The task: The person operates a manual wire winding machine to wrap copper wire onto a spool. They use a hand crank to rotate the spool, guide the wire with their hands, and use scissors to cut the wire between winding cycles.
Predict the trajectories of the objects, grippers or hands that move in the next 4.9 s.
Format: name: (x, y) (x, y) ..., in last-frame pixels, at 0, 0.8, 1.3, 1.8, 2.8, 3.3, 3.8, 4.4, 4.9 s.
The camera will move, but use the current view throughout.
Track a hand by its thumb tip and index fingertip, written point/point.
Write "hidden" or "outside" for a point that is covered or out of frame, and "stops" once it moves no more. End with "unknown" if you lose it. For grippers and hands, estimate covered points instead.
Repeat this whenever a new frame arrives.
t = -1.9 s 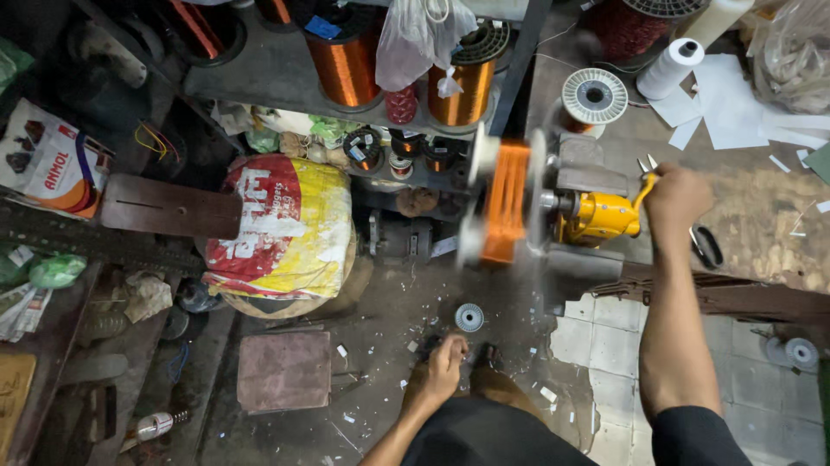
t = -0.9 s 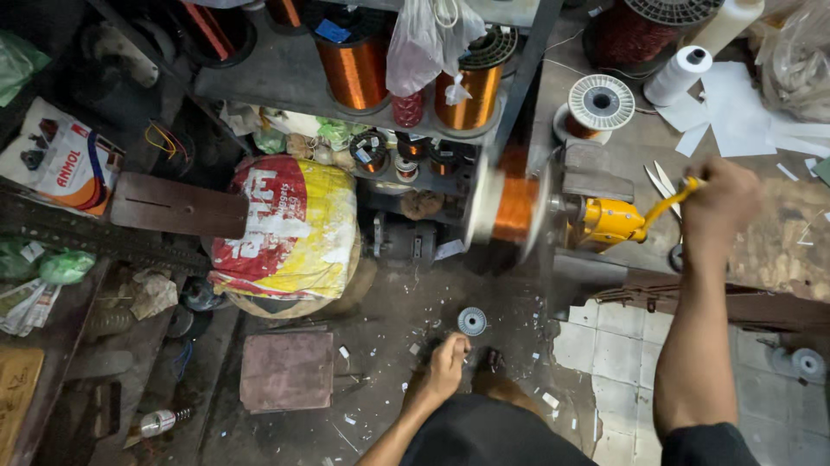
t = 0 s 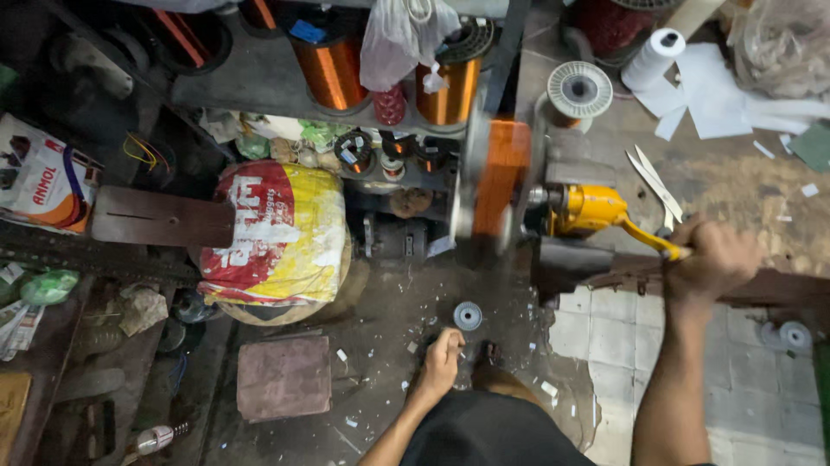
yellow hand crank with wooden grip: (674, 251) (615, 228) (651, 281) (629, 180) (664, 253) (667, 179) (619, 205) (615, 222) (618, 222)
two-bobbin winding former with copper coil: (501, 179) (493, 186) (490, 218) (495, 196) (489, 201) (488, 206) (493, 187) stops
left hand: (455, 337)/(458, 342) (456, 331)/(460, 337) (453, 330)/(457, 335) (455, 332)/(459, 337) (454, 327)/(458, 333) (454, 325)/(458, 330) (456, 317)/(462, 320) (458, 312)/(464, 317) (461, 322)/(464, 324)
right hand: (691, 231)/(688, 251) (615, 231)/(616, 227) (665, 258)/(668, 277) (634, 183)/(639, 179) (683, 236)/(681, 257) (671, 173)/(676, 189) (617, 198)/(618, 196) (605, 229)/(616, 216) (620, 232)/(622, 226)

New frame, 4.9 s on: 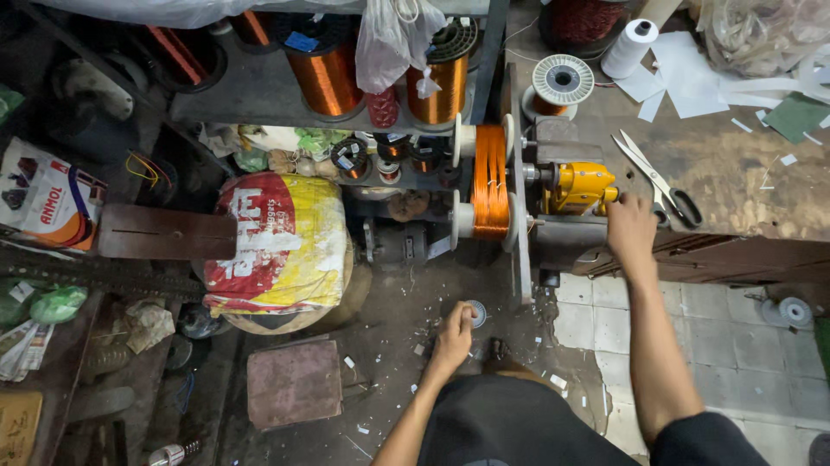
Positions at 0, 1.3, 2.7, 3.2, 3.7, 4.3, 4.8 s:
two-bobbin winding former with copper coil: (490, 181) (492, 182) (459, 211) (457, 229) (469, 204) (475, 191) (475, 198)
white tying string: hidden hidden hidden hidden hidden (612, 183) (491, 201)
left hand: (469, 310)/(472, 311) (454, 192)/(462, 200) (439, 251)/(436, 251) (442, 278)/(437, 273) (449, 247)/(446, 248) (462, 228)/(459, 228) (468, 232)/(461, 211)
right hand: (615, 209)/(616, 203) (475, 320)/(469, 315) (547, 96)/(541, 88) unknown

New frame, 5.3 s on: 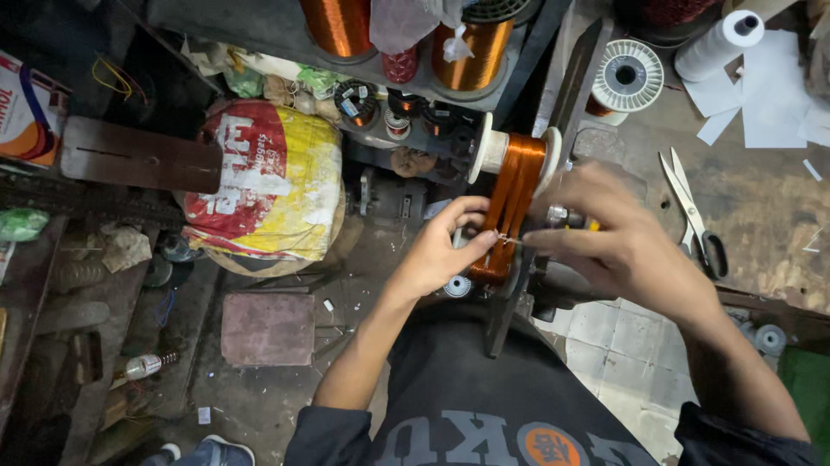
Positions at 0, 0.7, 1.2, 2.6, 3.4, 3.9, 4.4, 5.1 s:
white tying string: (517, 239) (509, 212) (508, 211) (517, 225) (513, 211) (515, 218) (491, 223) (499, 221)
left hand: (493, 238)/(491, 208) (496, 243)/(485, 206) (490, 240)/(484, 197) (493, 233)/(497, 204) (480, 215)/(488, 208) (505, 225)/(502, 213) (476, 228)/(471, 220) (483, 232)/(480, 223)
right hand: (549, 252)/(532, 230) (527, 213)/(522, 190) (522, 237)/(520, 218) (530, 235)/(531, 216) (534, 232)/(537, 213) (524, 233)/(521, 211) (514, 237)/(505, 216) (516, 236)/(517, 214)

